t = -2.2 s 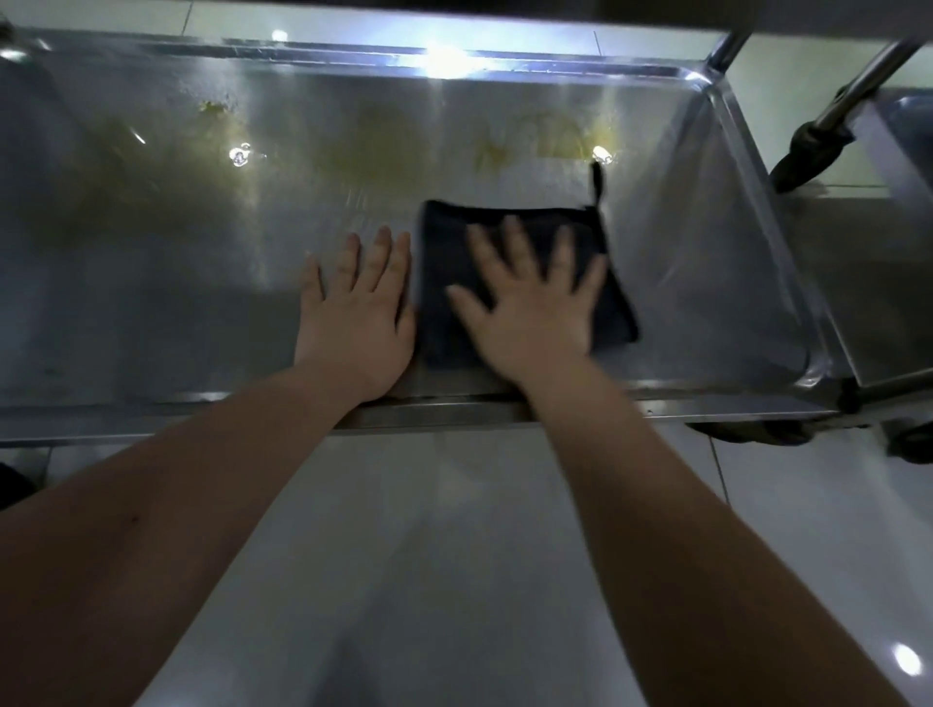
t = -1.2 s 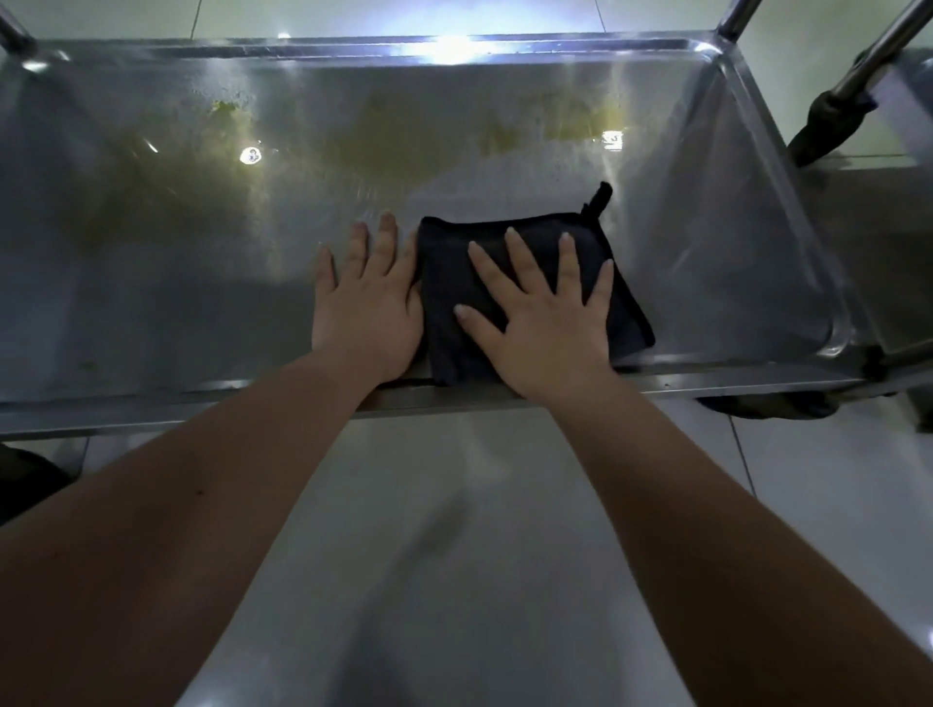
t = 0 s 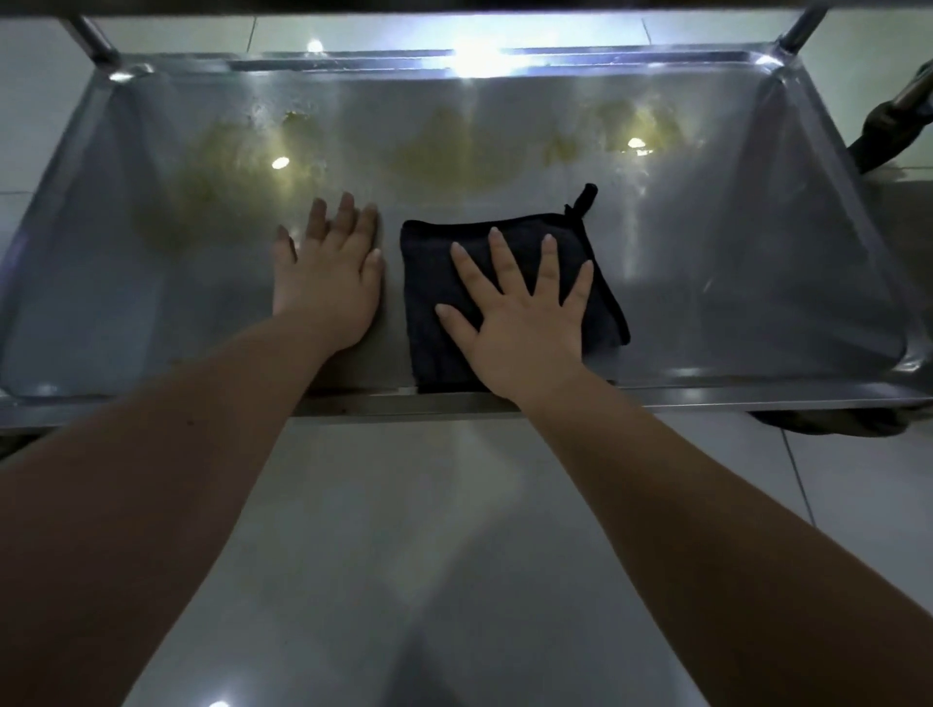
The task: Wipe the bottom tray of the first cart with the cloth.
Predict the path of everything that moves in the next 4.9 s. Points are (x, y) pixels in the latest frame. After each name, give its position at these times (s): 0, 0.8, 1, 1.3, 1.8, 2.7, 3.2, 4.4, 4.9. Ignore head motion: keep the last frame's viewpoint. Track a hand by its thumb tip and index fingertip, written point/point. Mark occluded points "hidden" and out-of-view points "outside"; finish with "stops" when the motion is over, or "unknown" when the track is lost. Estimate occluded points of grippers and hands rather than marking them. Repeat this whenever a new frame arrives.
dark cleaning cloth with a loop: (507, 299) (517, 328) (503, 268) (505, 210) (687, 220) (651, 254) (511, 284) (367, 228) (208, 197)
left hand: (372, 248)/(364, 202) (373, 252)/(366, 201) (372, 251)/(365, 202) (372, 251)/(367, 202) (377, 253)/(370, 202) (377, 253)/(371, 205) (491, 235)/(480, 180) (429, 231)/(416, 180) (270, 203)/(252, 160)
right hand: (441, 301)/(462, 238) (451, 347)/(472, 279) (435, 273)/(455, 215) (446, 216)/(462, 168) (625, 204)/(657, 167) (585, 245)/(616, 198) (577, 241)/(600, 189) (467, 253)/(474, 204) (462, 252)/(472, 206)

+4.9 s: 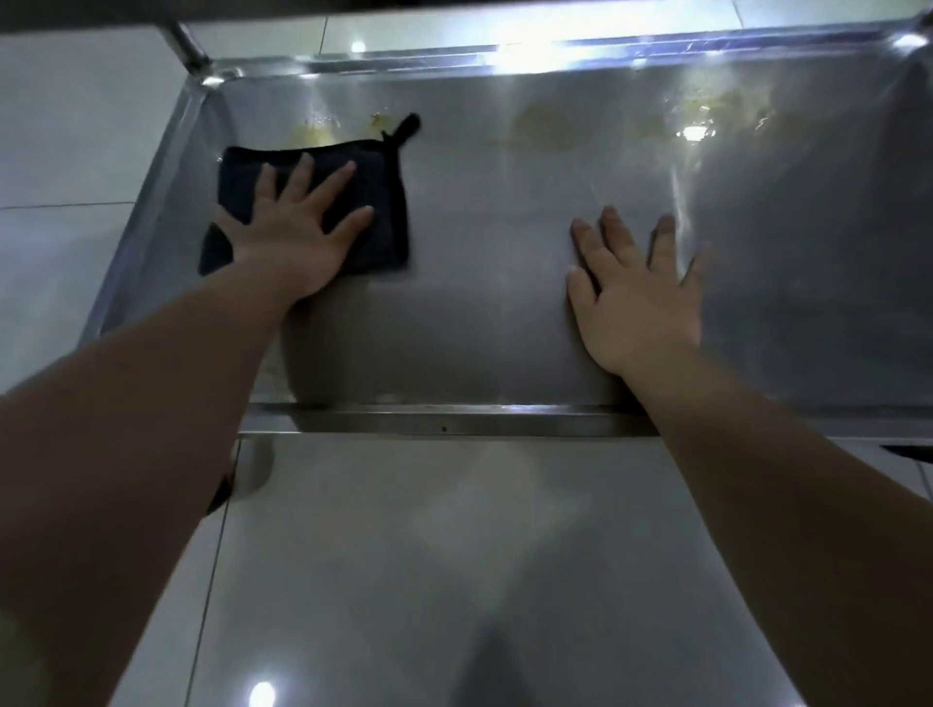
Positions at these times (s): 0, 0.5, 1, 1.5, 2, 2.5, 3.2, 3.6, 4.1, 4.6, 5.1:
dark cleaning cloth with a loop: (309, 208) (442, 207) (282, 227) (436, 241) (242, 259) (417, 283) (218, 335) (431, 342) (164, 345) (491, 338) (513, 353)
left hand: (370, 214)/(350, 169) (507, 220)/(492, 167) (345, 232)/(325, 186) (502, 253)/(487, 196) (300, 269)/(288, 220) (486, 293)/(471, 232) (284, 344)/(268, 281) (499, 372)/(491, 300) (243, 355)/(220, 297) (570, 368)/(540, 291) (475, 447)/(473, 380)
right hand: (575, 265)/(583, 214) (563, 271)/(588, 215) (558, 276)/(582, 218) (538, 298)/(551, 240) (537, 307)/(548, 248) (527, 324)/(539, 265) (531, 353)/(540, 286) (547, 351)/(554, 287) (559, 348)/(559, 285) (619, 323)/(606, 280) (565, 441)/(569, 375)

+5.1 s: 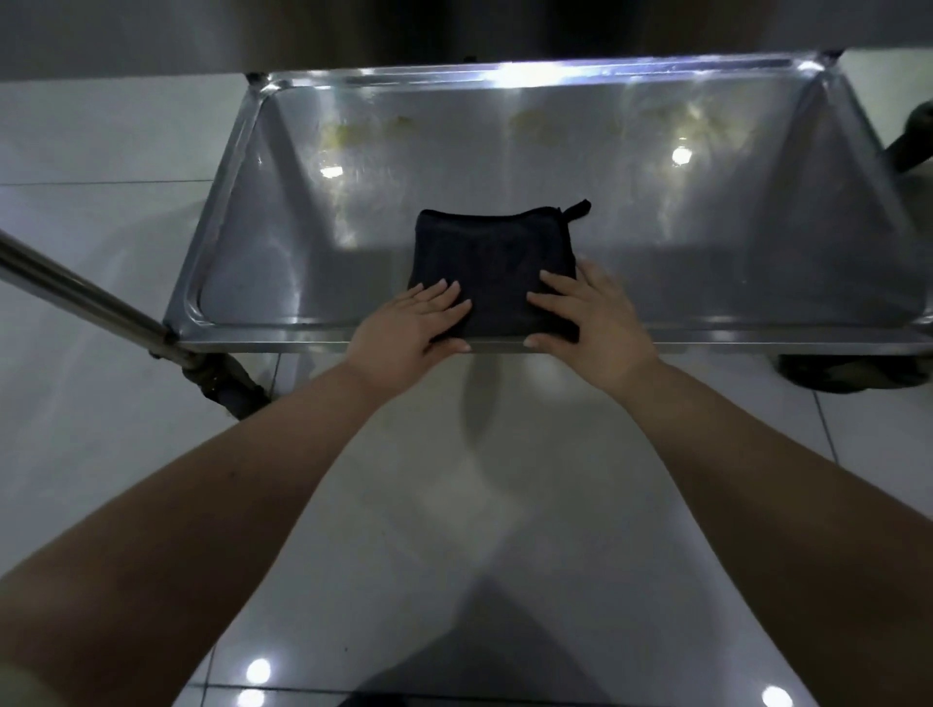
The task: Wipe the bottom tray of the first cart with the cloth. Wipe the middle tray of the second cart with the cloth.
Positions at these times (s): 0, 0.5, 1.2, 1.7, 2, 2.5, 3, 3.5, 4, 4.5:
dark cleaning cloth with a loop: (493, 274) (503, 292) (168, 263) hidden hidden hidden hidden hidden hidden hidden
left hand: (464, 340)/(464, 295) (442, 361)/(454, 339) outside unknown
right hand: (528, 338)/(533, 294) (567, 337)/(565, 330) (260, 270)/(289, 236) unknown

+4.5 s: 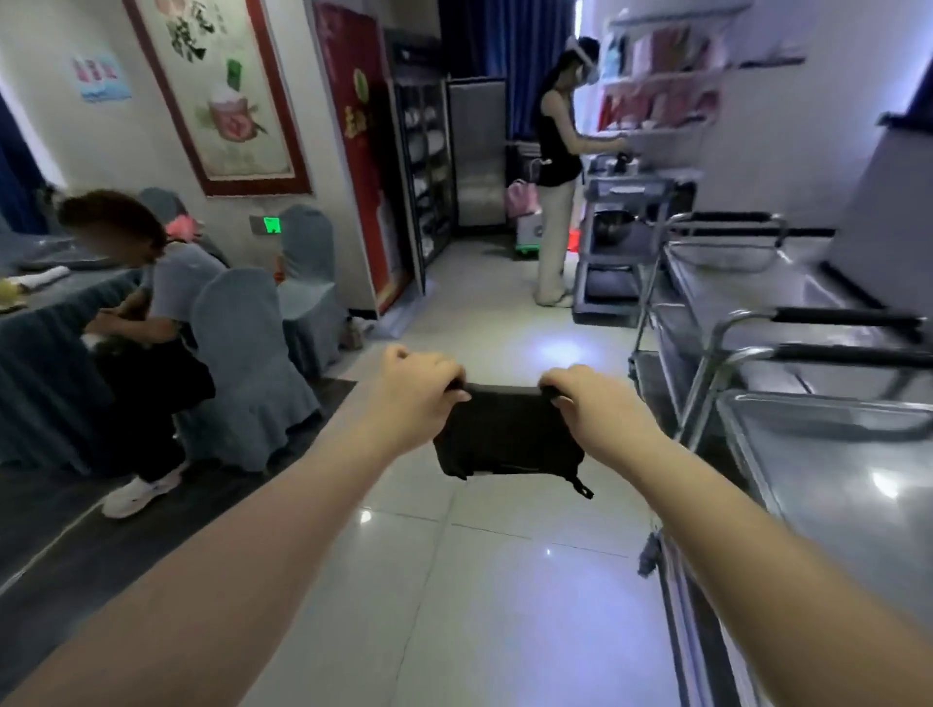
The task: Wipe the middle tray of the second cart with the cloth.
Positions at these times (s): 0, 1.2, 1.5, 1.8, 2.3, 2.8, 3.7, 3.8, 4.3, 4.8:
dark cleaning cloth with a loop: (507, 431) (721, 431) (686, 503) (703, 617) outside outside outside outside outside outside
left hand: (464, 387)/(456, 383) (719, 401)/(719, 396) (694, 479)/(694, 478) (723, 579)/(723, 591) (786, 694)/outside outside outside outside outside outside
right hand: (561, 394)/(542, 388) (753, 458)/(754, 451) (693, 529)/(701, 524) (730, 653)/(739, 649) outside outside outside outside outside outside

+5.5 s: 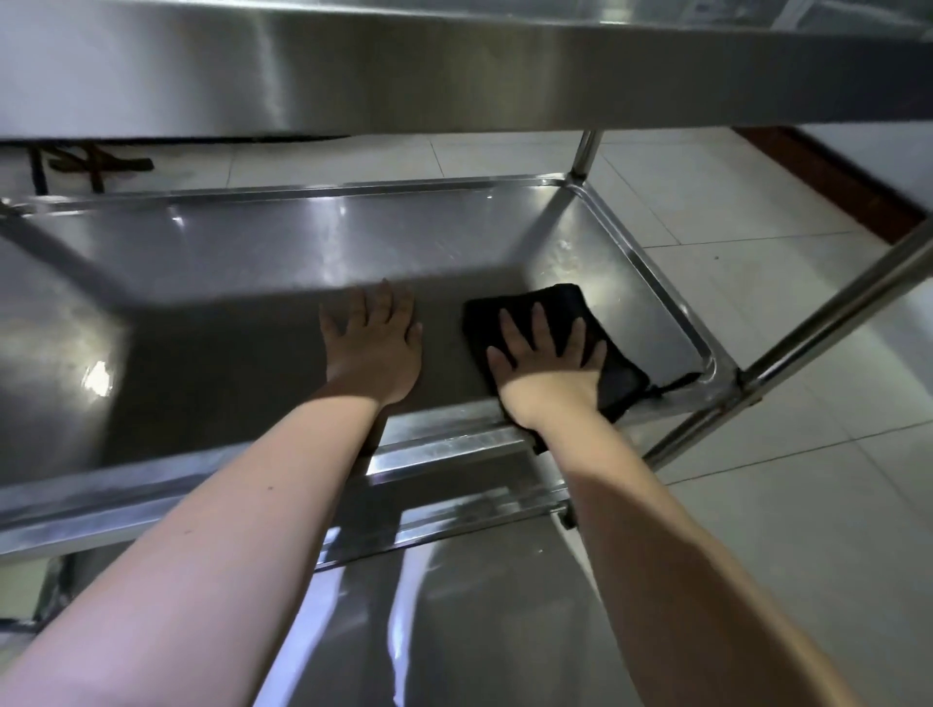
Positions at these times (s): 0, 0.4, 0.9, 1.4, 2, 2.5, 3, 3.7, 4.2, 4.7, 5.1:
dark cleaning cloth with a loop: (551, 361) (659, 344) (421, 378) (368, 367) (373, 364) (260, 401) (290, 400) (240, 398) (199, 398) outside (99, 423)
left hand: (415, 322)/(407, 286) (417, 320)/(409, 288) (343, 276)/(350, 249) (424, 368)/(410, 322) (438, 372)/(431, 328) (329, 408)/(329, 359) (353, 406)/(352, 359) (300, 402)/(304, 355) (261, 401)/(264, 354) (15, 448)/(18, 395) (179, 426)/(183, 374)
right hand: (495, 347)/(508, 310) (617, 333)/(632, 301) (355, 361)/(373, 321) (484, 354)/(489, 318) (466, 359)/(464, 319) (415, 370)/(414, 328) (381, 380)/(373, 338) (343, 379)/(346, 337) (287, 397)/(286, 351) (289, 393)/(286, 351) (230, 441)/(223, 362)

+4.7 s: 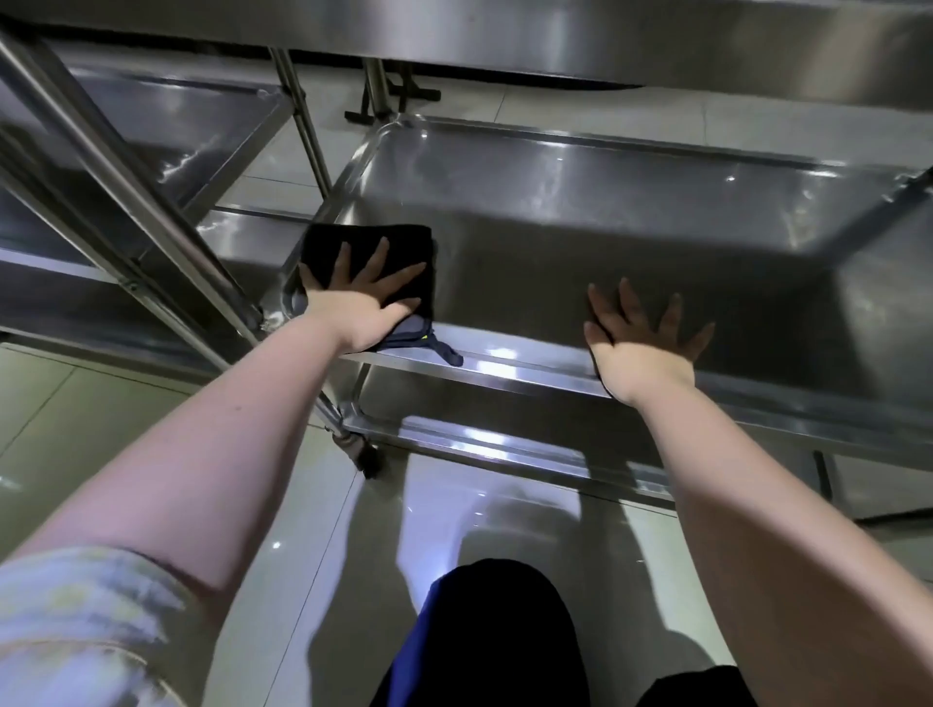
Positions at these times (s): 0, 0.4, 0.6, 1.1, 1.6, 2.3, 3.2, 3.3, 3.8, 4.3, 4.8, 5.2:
dark cleaning cloth with a loop: (364, 287) (460, 301) (445, 309) (366, 286) (413, 275) (543, 281) (650, 359) (666, 354) (725, 284) (793, 353) (802, 311) outside
left hand: (413, 301)/(418, 265) (512, 322)/(520, 283) (493, 330)/(500, 291) (411, 302)/(421, 264) (461, 296)/(467, 257) (599, 296)/(606, 259) (719, 389)/(725, 343) (738, 378)/(741, 334) (799, 302)/(790, 263) (712, 282)/(712, 243) (712, 303)/(708, 265) (716, 303)/(709, 267)
right hand: (589, 324)/(592, 289) (532, 346)/(546, 283) (534, 324)/(534, 285) (534, 323)/(535, 284) (535, 321)/(536, 280) (610, 325)/(629, 285) (768, 360)/(783, 317) (770, 362)/(785, 318) (870, 383)/(873, 353) (881, 364)/(894, 330) (743, 288)/(759, 252) (875, 360)/(891, 318)

